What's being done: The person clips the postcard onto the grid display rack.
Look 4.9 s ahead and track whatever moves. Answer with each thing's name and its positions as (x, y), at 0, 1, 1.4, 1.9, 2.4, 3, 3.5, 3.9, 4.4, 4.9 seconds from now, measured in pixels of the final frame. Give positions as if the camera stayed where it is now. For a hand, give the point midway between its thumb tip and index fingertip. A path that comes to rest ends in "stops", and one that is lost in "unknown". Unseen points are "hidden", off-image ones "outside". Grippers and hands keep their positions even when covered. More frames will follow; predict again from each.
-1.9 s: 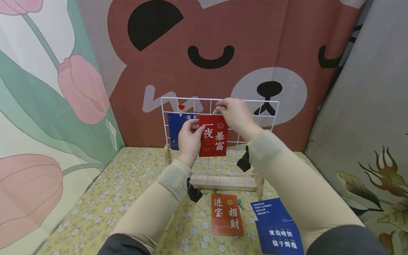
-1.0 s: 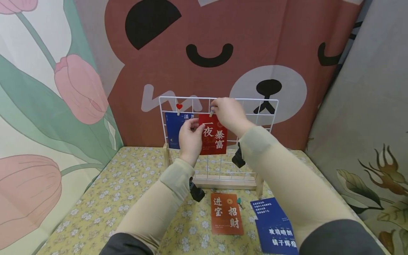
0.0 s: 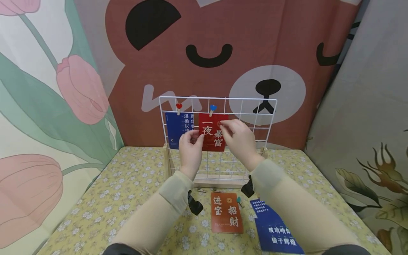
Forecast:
left hand: (203, 133) (206, 177) (210, 191) (214, 198) stops
right hand: (222, 125) (237, 168) (241, 178) (243, 188) (244, 191) (240, 198) (240, 200) (243, 198) stops

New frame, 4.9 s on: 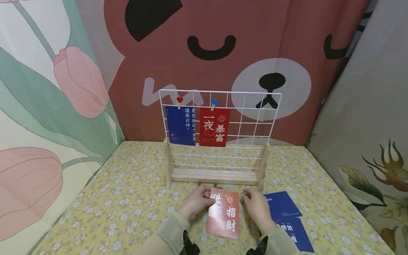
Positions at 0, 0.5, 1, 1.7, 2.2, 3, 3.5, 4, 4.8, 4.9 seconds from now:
orange postcard: (224, 212) (224, 213) (224, 213) (224, 212) (225, 211) (223, 198) (224, 190) (228, 180) (238, 162) (239, 159)
teal heart clothespin: hidden hidden (243, 199) (242, 198) (245, 195) (250, 176) (251, 167) (255, 161) (260, 143) (260, 140)
left hand: (216, 197) (216, 199) (216, 199) (216, 199) (216, 195) (213, 181) (213, 176) (218, 167) (228, 152) (229, 149)
right hand: (245, 194) (245, 195) (246, 197) (244, 196) (247, 193) (252, 173) (254, 164) (258, 156) (265, 139) (265, 137)

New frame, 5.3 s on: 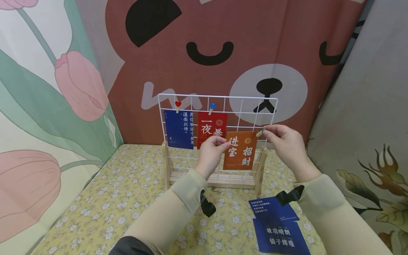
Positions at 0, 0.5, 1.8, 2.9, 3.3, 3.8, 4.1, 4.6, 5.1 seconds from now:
orange postcard: (240, 150) (244, 141) (248, 134) stops
teal heart clothespin: (261, 132) (262, 123) (257, 109) (251, 109) stops
left hand: (231, 143) (234, 133) (239, 124) (239, 124) (237, 124) (237, 129) (235, 137) (236, 161) (244, 189)
right hand: (266, 129) (268, 120) (259, 105) (252, 106) (253, 104) (258, 114) (256, 128) (262, 158) (281, 181)

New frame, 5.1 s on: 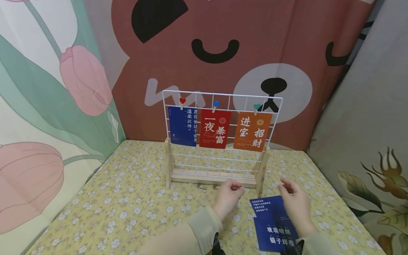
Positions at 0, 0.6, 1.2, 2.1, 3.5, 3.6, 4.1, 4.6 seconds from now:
blue postcard with small text: (271, 208) (274, 208) (271, 210) (259, 212) (243, 214) stops
left hand: (246, 188) (247, 198) (250, 202) (225, 186) (204, 186) (205, 186) (204, 189) (203, 190)
right hand: (283, 181) (291, 203) (287, 206) (274, 207) (260, 200) stops

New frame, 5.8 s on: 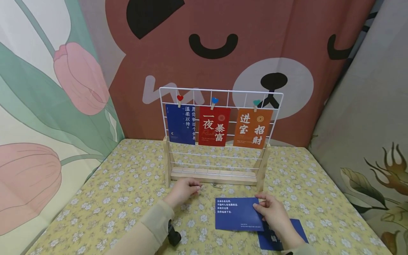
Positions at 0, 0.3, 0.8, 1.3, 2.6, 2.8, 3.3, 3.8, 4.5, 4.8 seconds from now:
blue postcard with small text: (238, 214) (238, 214) (238, 214) (238, 214) (230, 198) (223, 190) (205, 175) (192, 169) (191, 164) (191, 164)
navy heart clothespin: (198, 187) (197, 189) (197, 193) (197, 193) (188, 185) (183, 177) (180, 164) (183, 157) (186, 152) (186, 151)
left hand: (202, 187) (201, 190) (202, 196) (201, 196) (191, 186) (187, 179) (182, 164) (186, 157) (188, 151) (188, 150)
right hand: (257, 201) (256, 201) (257, 201) (257, 201) (249, 186) (242, 179) (224, 166) (211, 161) (207, 158) (207, 159)

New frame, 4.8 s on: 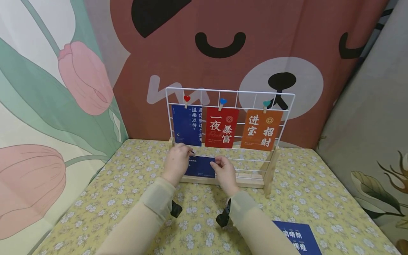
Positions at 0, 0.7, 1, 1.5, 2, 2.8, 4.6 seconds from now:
left hand: (194, 151) (195, 152) (195, 153) (196, 152) (197, 158) (213, 182) (274, 236)
right hand: (213, 161) (213, 161) (213, 161) (213, 161) (215, 162) (227, 180) (304, 227)

